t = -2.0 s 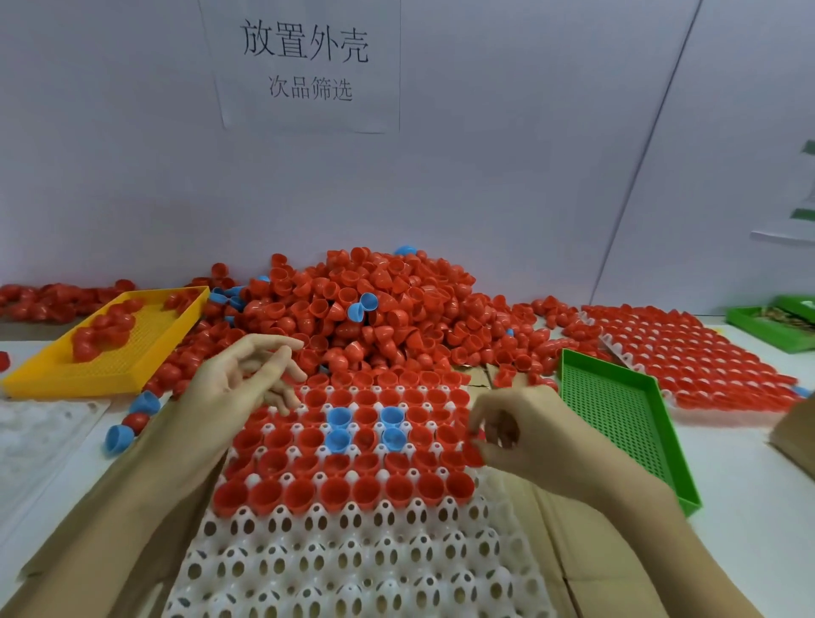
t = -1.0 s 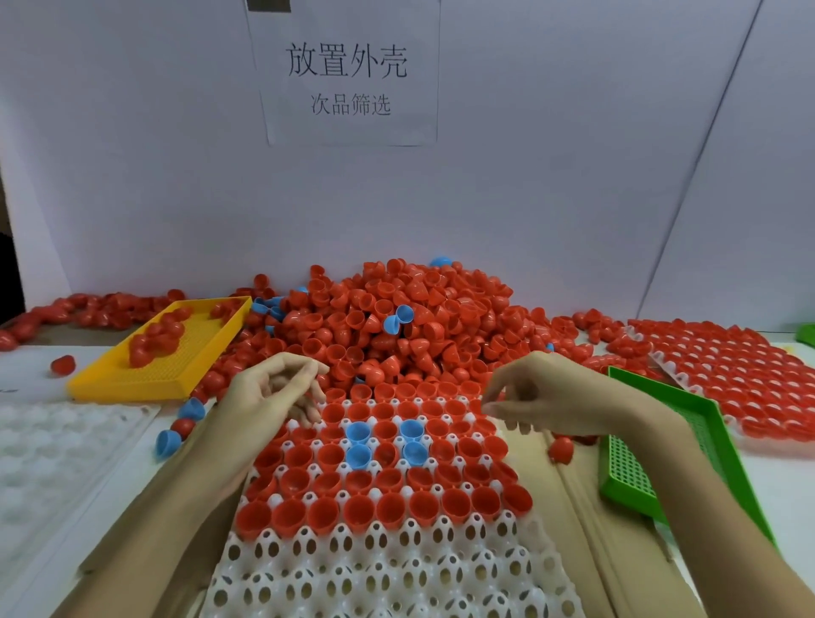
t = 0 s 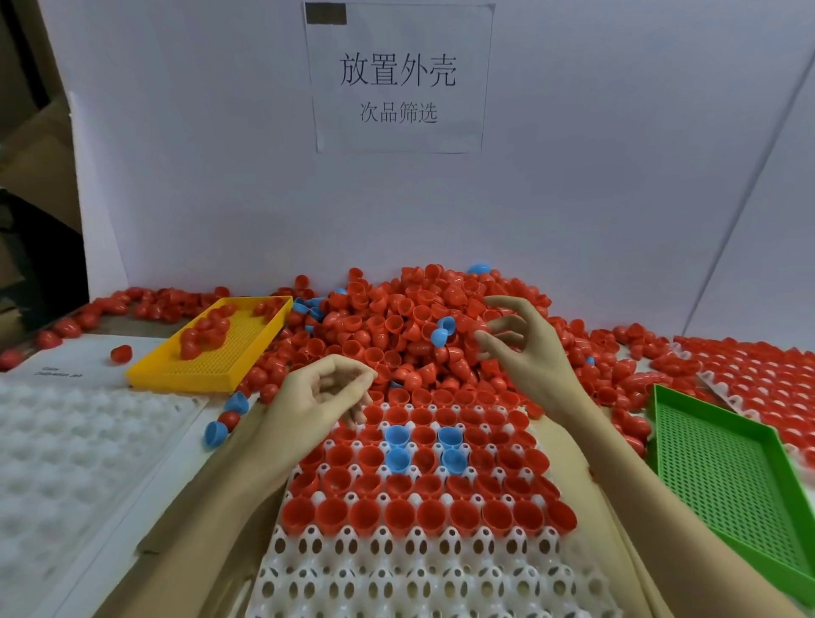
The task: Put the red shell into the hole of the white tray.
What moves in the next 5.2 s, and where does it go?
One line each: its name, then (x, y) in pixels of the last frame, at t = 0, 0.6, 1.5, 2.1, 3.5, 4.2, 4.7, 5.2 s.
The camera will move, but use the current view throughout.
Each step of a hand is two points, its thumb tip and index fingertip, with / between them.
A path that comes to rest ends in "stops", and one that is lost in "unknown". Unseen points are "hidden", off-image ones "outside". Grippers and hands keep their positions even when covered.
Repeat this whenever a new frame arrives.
red plastic shell: (481, 339) (397, 381) (208, 358) stops
red plastic shell: hidden hidden hidden (478, 330) (472, 373) (386, 438) (339, 498) (283, 569)
red plastic shell: hidden hidden hidden hidden hidden (313, 393) (339, 399) (368, 407)
left hand: (369, 380)/(377, 378) (391, 393)/(387, 367) (340, 386)/(347, 376) (339, 388)/(345, 378) (370, 391)/(395, 403) (315, 349)/(338, 379) unknown
right hand: (478, 333)/(485, 303) (434, 397)/(420, 372) (474, 353)/(463, 329) (469, 331)/(473, 322) (476, 381)/(467, 385) (396, 442)/(393, 427) unknown

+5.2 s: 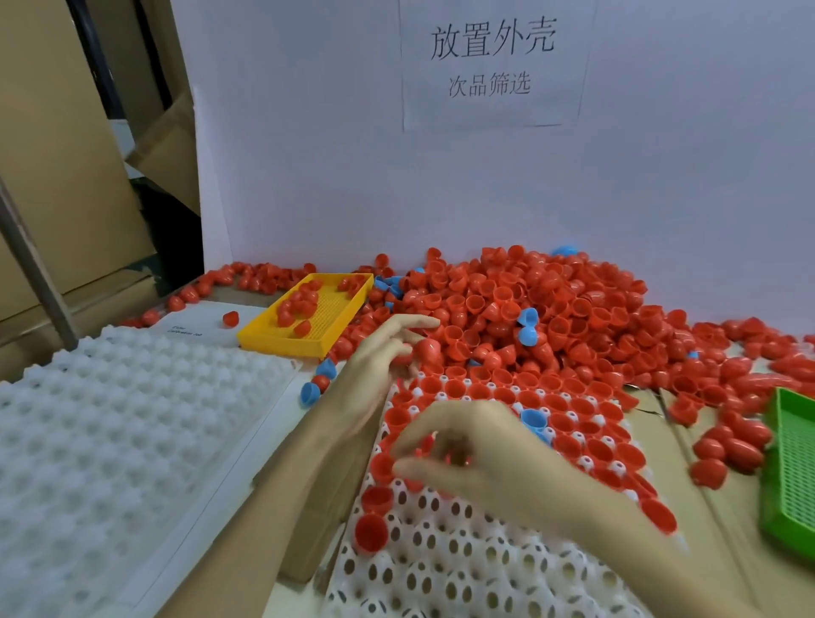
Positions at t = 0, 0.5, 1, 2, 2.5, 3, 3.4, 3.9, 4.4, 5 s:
white perforated tray: (509, 522) (509, 522) (509, 522) (509, 522) (509, 522) (509, 522) (514, 490) (529, 485) (523, 479) (523, 479)
red plastic shell: (473, 369) (519, 375) (537, 378) (516, 406) (488, 447) (457, 494) stops

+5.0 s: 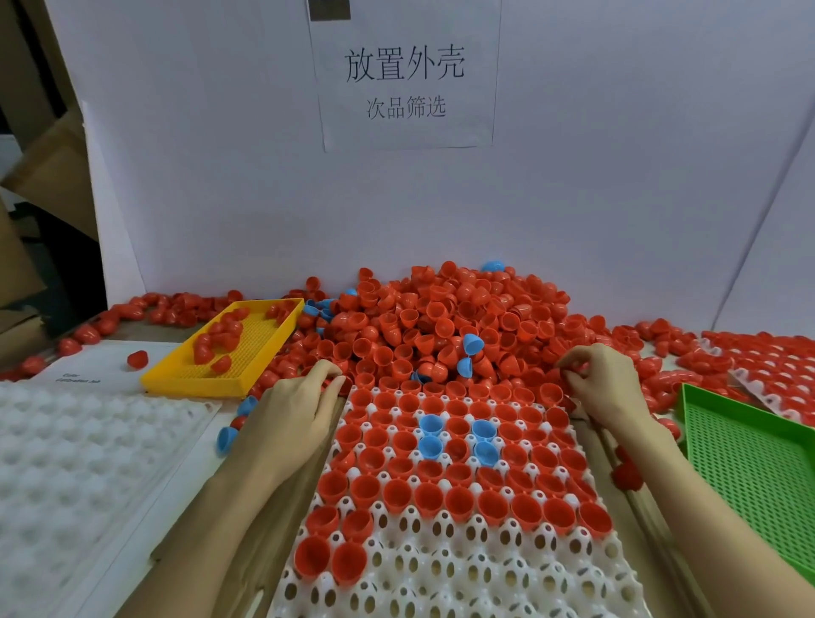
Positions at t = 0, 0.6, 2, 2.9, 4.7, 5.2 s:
red plastic shell: (341, 386) (350, 382) (254, 380) (203, 372) stops
red plastic shell: (560, 366) (556, 367) (459, 387) (470, 391) (387, 564) (388, 554)
left hand: (338, 377)/(341, 374) (363, 382)/(369, 374) (260, 342)/(265, 355) (468, 417)/(473, 386) (318, 540)/(321, 531) unknown
right hand: (571, 375)/(558, 370) (567, 358)/(564, 355) (471, 382)/(460, 395) (477, 377)/(471, 389) (374, 552)/(386, 548) (520, 359)/(521, 359)

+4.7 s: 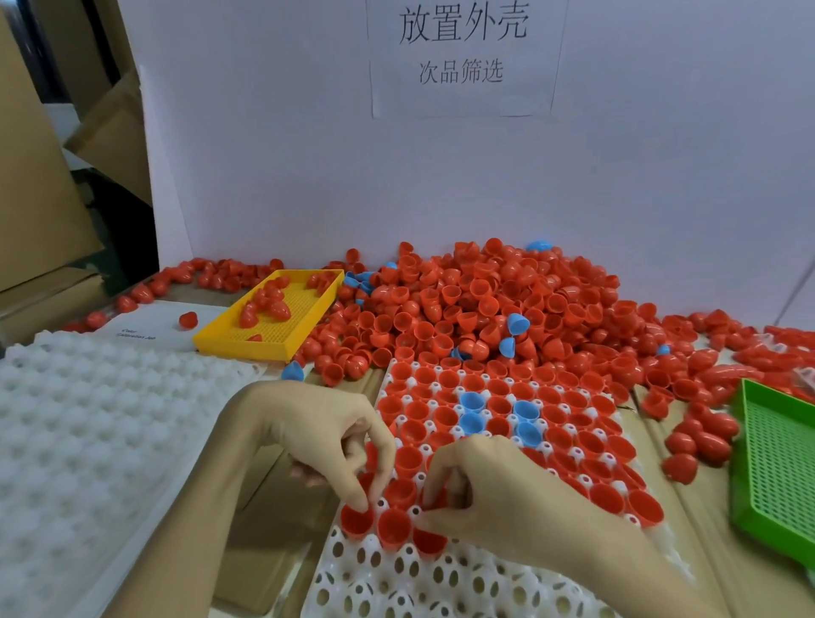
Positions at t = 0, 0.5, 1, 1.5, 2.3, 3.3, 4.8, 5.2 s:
red plastic shell: hidden hidden (602, 333) (530, 374) (320, 319) (289, 326) stops
red plastic shell: hidden hidden hidden hidden hidden (527, 345) (494, 374) (493, 373)
red plastic shell: hidden hidden hidden hidden hidden (537, 355) (516, 374) (508, 375)
right hand: (419, 516)/(430, 514) (569, 341)/(570, 341) (586, 331)/(593, 338) (525, 374)/(500, 372) (580, 355)/(565, 360) (539, 363)/(535, 365) (523, 358)/(509, 352) (504, 396)/(493, 355)

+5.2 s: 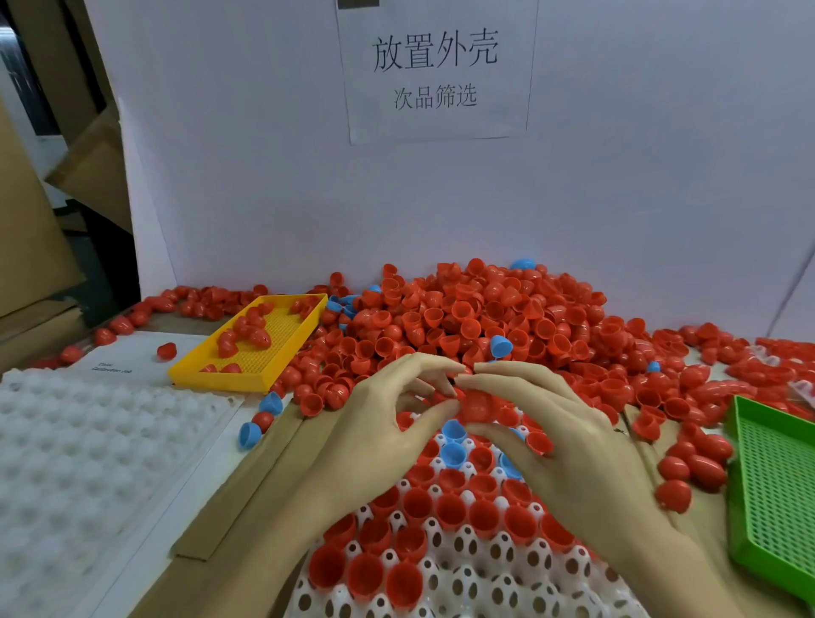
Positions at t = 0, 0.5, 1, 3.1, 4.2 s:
red plastic shell: (466, 405) (427, 390) (466, 441) (446, 578) (447, 577)
red plastic shell: (481, 408) (510, 380) hidden hidden hidden
left hand: (455, 406)/(466, 370) (410, 377)/(428, 339) (477, 427)/(478, 429) (413, 405)/(403, 414) (490, 434)/(471, 370)
right hand: (476, 431)/(464, 387) (514, 393)/(505, 362) (491, 402)/(518, 411) (449, 534)/(456, 535) (520, 390)/(523, 367)

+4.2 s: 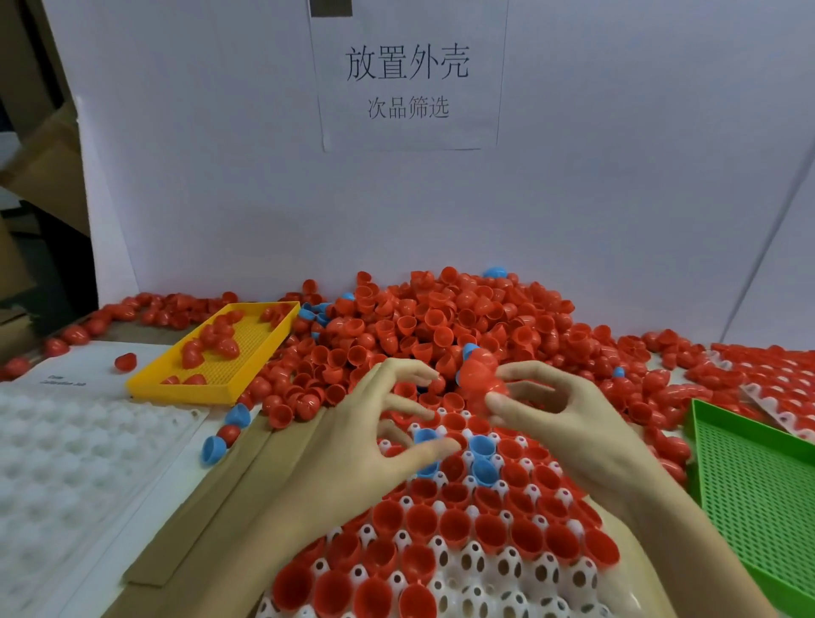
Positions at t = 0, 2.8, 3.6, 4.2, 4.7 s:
red plastic shell: (480, 381) (455, 599) stops
red plastic shell: hidden hidden hidden (590, 389) (452, 423)
red plastic shell: hidden hidden hidden (593, 381) (464, 392)
left hand: (459, 443)/(441, 378) (377, 367)/(393, 397) (375, 374)/(392, 402) (383, 377)/(397, 402) (449, 426)/(449, 400)
right hand: (488, 398)/(492, 374) (478, 484)/(482, 498) (571, 403)/(568, 390) (590, 377)/(591, 369) (451, 417)/(461, 396)

